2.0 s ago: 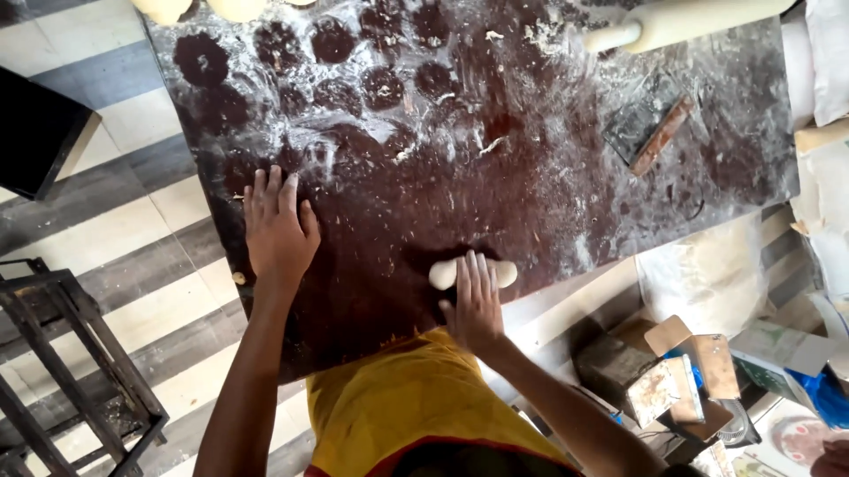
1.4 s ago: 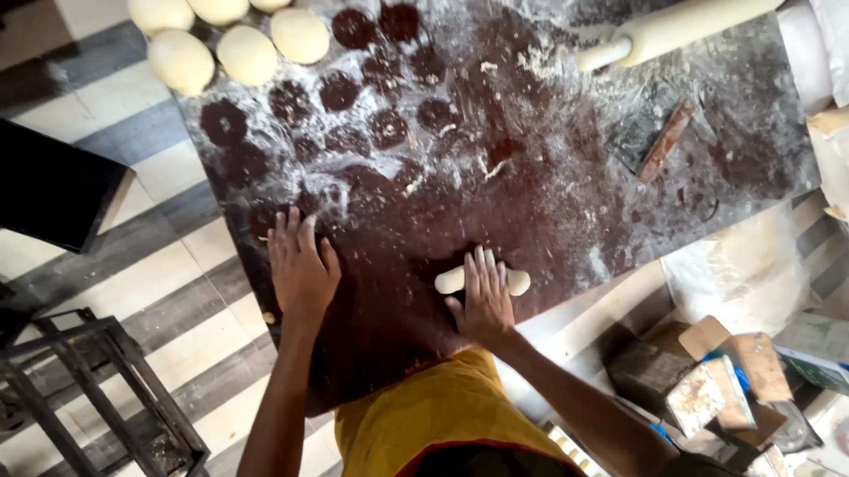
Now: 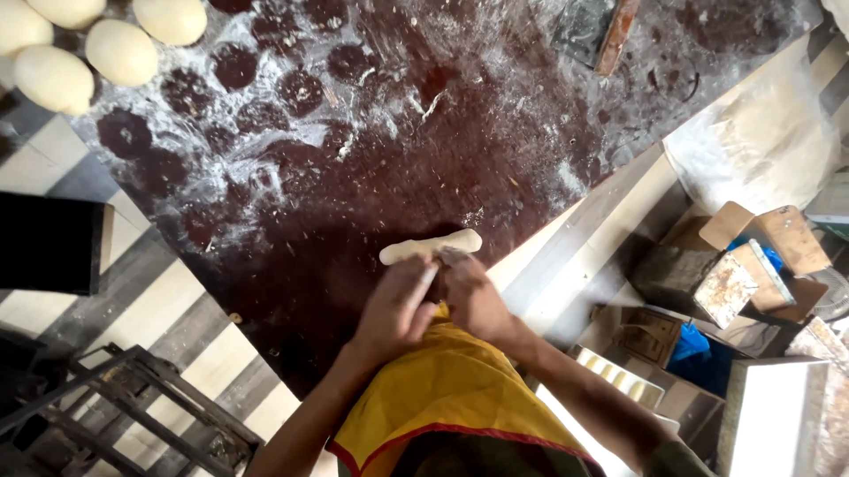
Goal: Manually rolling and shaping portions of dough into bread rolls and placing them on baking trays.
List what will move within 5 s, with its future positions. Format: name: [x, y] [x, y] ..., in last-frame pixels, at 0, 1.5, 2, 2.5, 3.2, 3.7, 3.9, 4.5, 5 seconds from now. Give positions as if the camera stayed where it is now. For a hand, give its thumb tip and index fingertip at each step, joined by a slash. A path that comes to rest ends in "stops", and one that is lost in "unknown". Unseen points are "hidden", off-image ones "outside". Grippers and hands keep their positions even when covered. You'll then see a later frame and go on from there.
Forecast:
pale dough piece: [430, 246] [431, 220] [437, 193] [438, 221] [425, 245] [420, 243] [419, 240] [417, 167] [426, 242]
left hand: [431, 297]/[426, 260] [444, 255]/[413, 209] [443, 226]/[427, 173] [392, 279]/[371, 243] [395, 268]/[381, 226] [371, 258]/[372, 238] [378, 266]/[373, 243] [413, 160]/[380, 115] [422, 299]/[409, 256]
right hand: [456, 279]/[442, 261] [432, 242]/[436, 202] [436, 201]/[450, 159] [390, 236]/[399, 190] [416, 292]/[419, 251] [469, 243]/[467, 229] [470, 248]/[462, 234] [428, 128]/[458, 86] [450, 285]/[454, 248]

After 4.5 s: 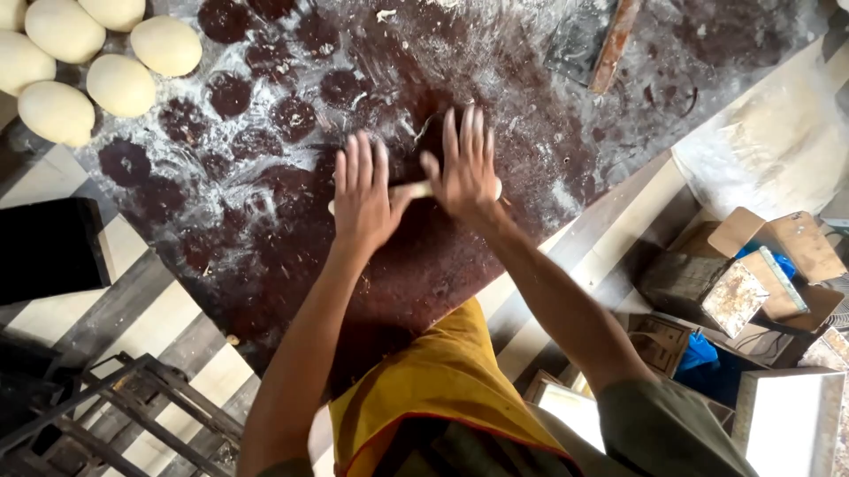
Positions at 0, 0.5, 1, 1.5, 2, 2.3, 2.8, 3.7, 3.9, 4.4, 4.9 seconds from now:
pale dough piece: [415, 191] [425, 264] [425, 200] [430, 247] [422, 200] [431, 257] [437, 191] [437, 206] [450, 196] [424, 267] [428, 265]
left hand: [411, 185]/[377, 141] [421, 323]/[408, 280] [429, 218]/[406, 170] [427, 306]/[408, 259] [423, 225]/[401, 174] [418, 336]/[411, 289] [430, 200]/[405, 155] [360, 307]/[336, 274] [362, 305]/[339, 271] [388, 285]/[377, 248] [388, 278]/[390, 265]
right hand: [425, 153]/[455, 110] [450, 306]/[454, 270] [436, 183]/[453, 141] [418, 286]/[413, 243] [412, 196]/[422, 148] [443, 317]/[440, 278] [457, 160]/[479, 121] [383, 182]/[394, 135] [395, 161]/[423, 121] [456, 292]/[460, 265] [473, 267]/[476, 255]

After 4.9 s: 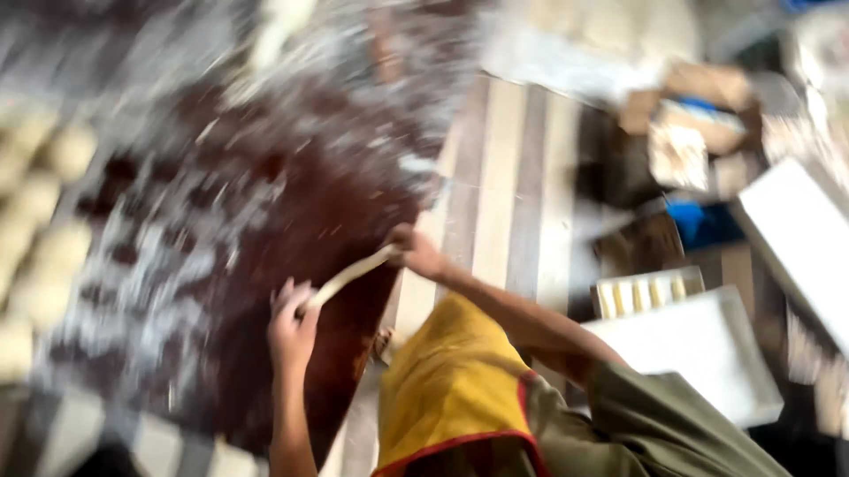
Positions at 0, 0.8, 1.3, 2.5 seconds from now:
pale dough piece: [349, 274] [766, 324] [736, 344] [683, 342]
left hand: [317, 302]/[312, 292] [601, 253]/[600, 256] [642, 324]/[644, 322] [661, 322]/[663, 325]
right hand: [391, 256]/[389, 245] [670, 329]/[665, 320] [627, 341]/[629, 345] [624, 330]/[628, 338]

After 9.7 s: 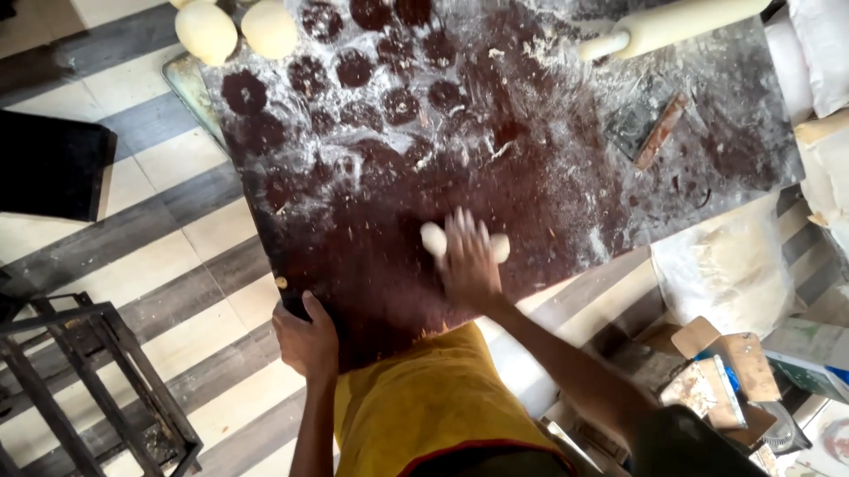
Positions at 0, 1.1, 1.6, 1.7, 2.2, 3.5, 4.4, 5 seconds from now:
pale dough piece: [464, 244] [456, 275] [458, 281] [459, 273] [462, 264] [466, 199] [467, 193] [462, 276]
left hand: [310, 295]/[284, 301] [430, 286]/[433, 269] [471, 328]/[466, 286] [471, 311]/[461, 271] [474, 304]/[454, 251] [469, 181]/[438, 138] [470, 181]/[443, 141] [467, 321]/[451, 283]
right hand: [440, 257]/[456, 219] [482, 288]/[486, 261] [465, 307]/[457, 283] [462, 295]/[461, 260] [462, 282]/[475, 244] [482, 168]/[511, 138] [485, 160]/[509, 131] [456, 314]/[458, 268]

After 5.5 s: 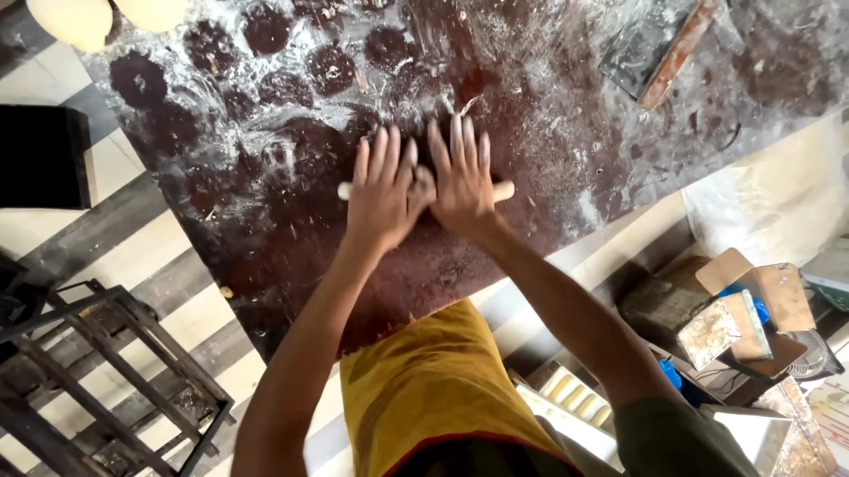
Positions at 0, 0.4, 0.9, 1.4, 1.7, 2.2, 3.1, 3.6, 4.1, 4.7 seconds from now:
pale dough piece: [426, 191] [439, 260] [439, 179] [436, 271] [440, 248] [441, 236] [443, 185] [440, 264] [447, 189] [455, 259]
left hand: [435, 195]/[409, 143] [408, 329]/[398, 285] [380, 304]/[355, 267] [409, 334]/[407, 299] [442, 278]/[418, 231] [435, 269]/[427, 219] [446, 182]/[415, 133] [431, 324]/[422, 280] [453, 190]/[423, 139] [405, 286]/[396, 251]
right hand: [418, 172]/[437, 123] [434, 300]/[434, 260] [385, 131]/[430, 85] [423, 318]/[420, 279] [450, 246]/[466, 205] [452, 250]/[465, 206] [456, 161]/[481, 118] [449, 307]/[446, 272] [447, 168]/[475, 125] [497, 278]/[523, 243]

